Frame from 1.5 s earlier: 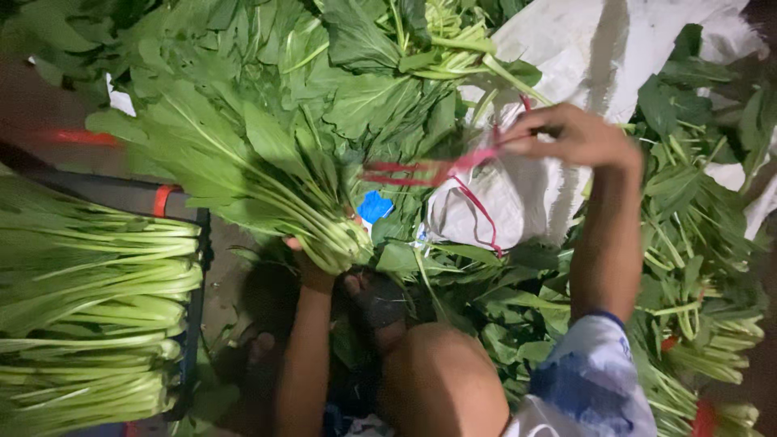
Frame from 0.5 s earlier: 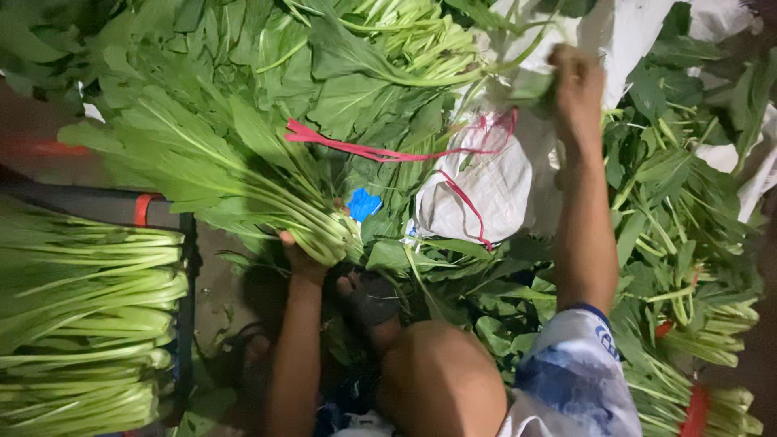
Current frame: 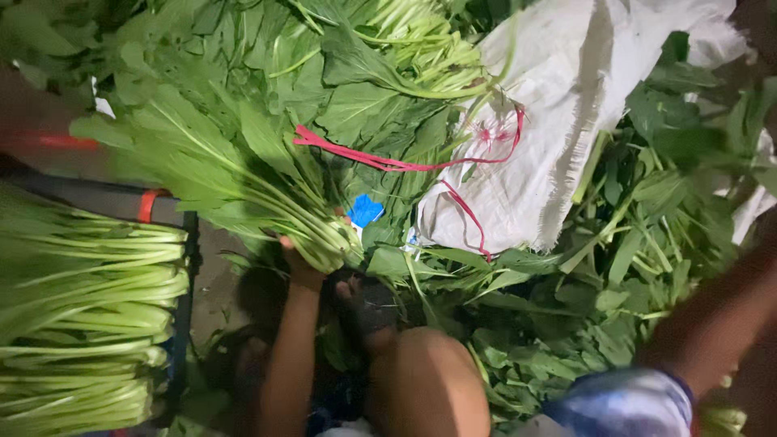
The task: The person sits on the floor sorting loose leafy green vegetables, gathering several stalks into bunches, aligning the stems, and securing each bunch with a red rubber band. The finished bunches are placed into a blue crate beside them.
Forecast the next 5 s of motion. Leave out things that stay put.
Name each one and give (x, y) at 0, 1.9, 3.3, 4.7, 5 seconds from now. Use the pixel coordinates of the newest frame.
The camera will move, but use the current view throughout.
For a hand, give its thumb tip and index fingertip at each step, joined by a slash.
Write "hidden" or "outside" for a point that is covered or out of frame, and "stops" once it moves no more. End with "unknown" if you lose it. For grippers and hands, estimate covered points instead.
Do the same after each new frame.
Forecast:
bunch of leafy greens: (240, 180) (226, 181) (252, 171) (291, 192) (292, 195)
handful of green stalks: hidden (456, 38) (505, 77) hidden hidden
left hand: (280, 238)/(327, 197) (253, 241)/(306, 190) (297, 226)/(339, 184) (319, 225)/(359, 203) (316, 234)/(364, 211)
right hand: (716, 116)/(720, 103) (466, 133)/(492, 91) (462, 163)/(494, 103) (384, 235)/(391, 221) (384, 262)/(383, 231)

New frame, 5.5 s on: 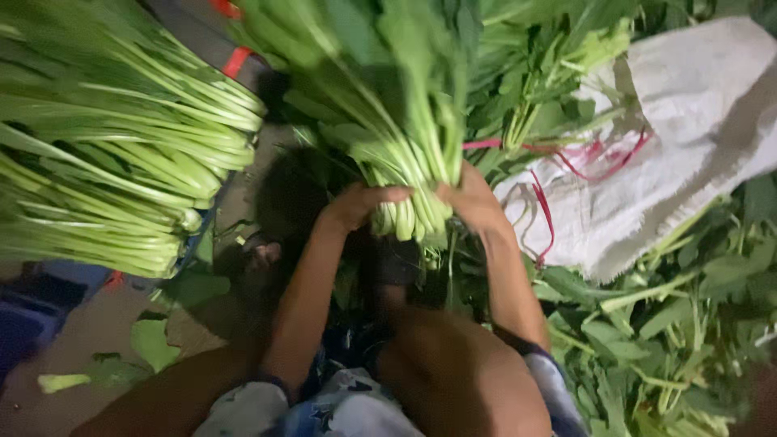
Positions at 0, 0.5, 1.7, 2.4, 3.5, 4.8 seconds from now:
bunch of leafy greens: (388, 103) (432, 85) (446, 120) outside (6, 79) hidden
left hand: (404, 195)/(419, 183) (417, 163)/(428, 162) (390, 124)/(374, 98) (460, 93)/(476, 37) (163, 87)/(158, 41) (292, 107)/(284, 79)
right hand: (431, 184)/(434, 162) (438, 173)/(446, 178) (422, 156)/(436, 123) (482, 124)/(483, 65) (177, 191)/(183, 85) (630, 227)/(630, 210)

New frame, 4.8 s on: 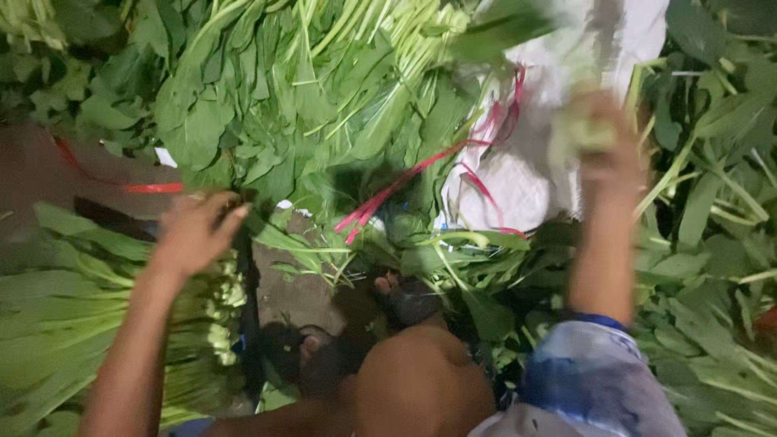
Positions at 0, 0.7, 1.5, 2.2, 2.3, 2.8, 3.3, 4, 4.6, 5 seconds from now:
bunch of leafy greens: hidden hidden (416, 114) (328, 100) (298, 116) (245, 176) (274, 178) (288, 167) (270, 182) (303, 164)
left hand: (243, 213)/(235, 198) (463, 235)/(465, 216) (434, 127)/(497, 114) (385, 177)/(390, 187) (342, 172)/(349, 177) (303, 215)/(311, 205) (339, 210)/(343, 209) (369, 189)/(353, 174) (361, 210)/(356, 188) (359, 193)/(388, 174)
right hand: (603, 107)/(595, 91) outside (480, 100)/(484, 69) (426, 172)/(437, 142) (390, 163)/(395, 153) (442, 121)/(440, 107) (395, 161)/(402, 142) (340, 183)/(331, 155) (519, 117)/(514, 106) (391, 196)/(386, 165)

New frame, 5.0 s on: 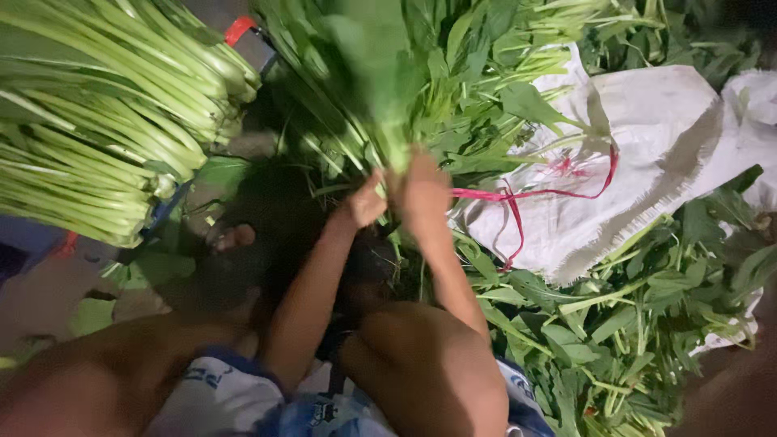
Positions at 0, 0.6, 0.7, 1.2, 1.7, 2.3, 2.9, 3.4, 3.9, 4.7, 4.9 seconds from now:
bunch of leafy greens: (352, 85) (346, 114) (346, 110) (329, 124) (334, 120) (341, 122) (337, 119) (338, 125) (362, 130) (350, 132) (352, 130)
left hand: (380, 153)/(409, 157) (385, 176)/(393, 158) (381, 180)/(391, 159) (346, 196)/(370, 158) (350, 186)/(378, 147) (356, 186)/(390, 149) (357, 182)/(383, 145) (378, 189)/(385, 157) (390, 187)/(417, 183) (366, 194)/(395, 174) (366, 193)/(395, 171)
right hand: (406, 179)/(423, 152) (512, 202)/(537, 185) (504, 161)/(517, 139) (618, 110)/(636, 75) (441, 96)/(447, 90) (437, 132)/(445, 116) (403, 131)/(417, 125) (546, 191)/(532, 180) (420, 174)/(446, 147) (501, 134)/(497, 133) (487, 112)/(492, 110)

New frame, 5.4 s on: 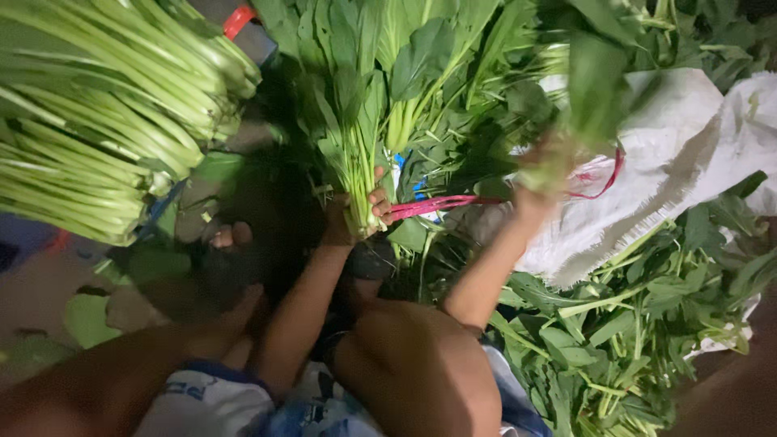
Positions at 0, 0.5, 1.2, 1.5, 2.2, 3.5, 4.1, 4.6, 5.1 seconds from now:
bunch of leafy greens: (346, 127) (344, 133) (346, 137) (342, 123) (388, 124) outside (39, 75) (33, 80) outside
left hand: (345, 192)/(385, 164) (344, 195)/(376, 163) (347, 189)/(383, 156) (347, 183)/(384, 151) (413, 210)/(429, 201) (33, 119)/(93, 54) (149, 154)/(107, 173) (103, 120)/(7, 75) (73, 138)/(56, 127)
right hand: (516, 114)/(511, 109) (439, 93)/(469, 80) (443, 104)/(477, 98) (376, 109)/(414, 98) (425, 197)/(441, 175) (185, 116)/outside (145, 140)/(125, 27) (155, 189)/(132, 116) (120, 134)/(104, 117)

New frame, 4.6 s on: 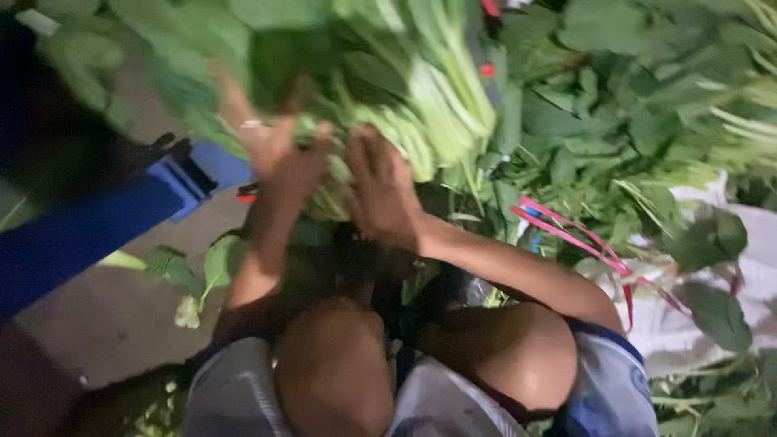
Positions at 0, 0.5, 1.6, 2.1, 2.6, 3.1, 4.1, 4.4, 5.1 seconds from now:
pink plastic string: (589, 246) (589, 246) (589, 246) (589, 246) (589, 246) (589, 246) (589, 246) (613, 299) outside
bunch of leafy greens: (303, 85) (272, 60) hidden hidden hidden hidden hidden hidden hidden
handful of green stalks: hidden hidden (605, 206) (635, 207) outside hidden hidden hidden hidden
left hand: (329, 127)/(290, 77) (296, 132)/(292, 121) (235, 146)/(239, 119) (200, 185)/(187, 153) (290, 173)/(300, 158) (333, 131)/(331, 115) (319, 167)/(325, 146) (295, 163)/(296, 134) (561, 263)/(584, 231)
right hand: (342, 193)/(358, 134) (340, 143)/(332, 125) unknown

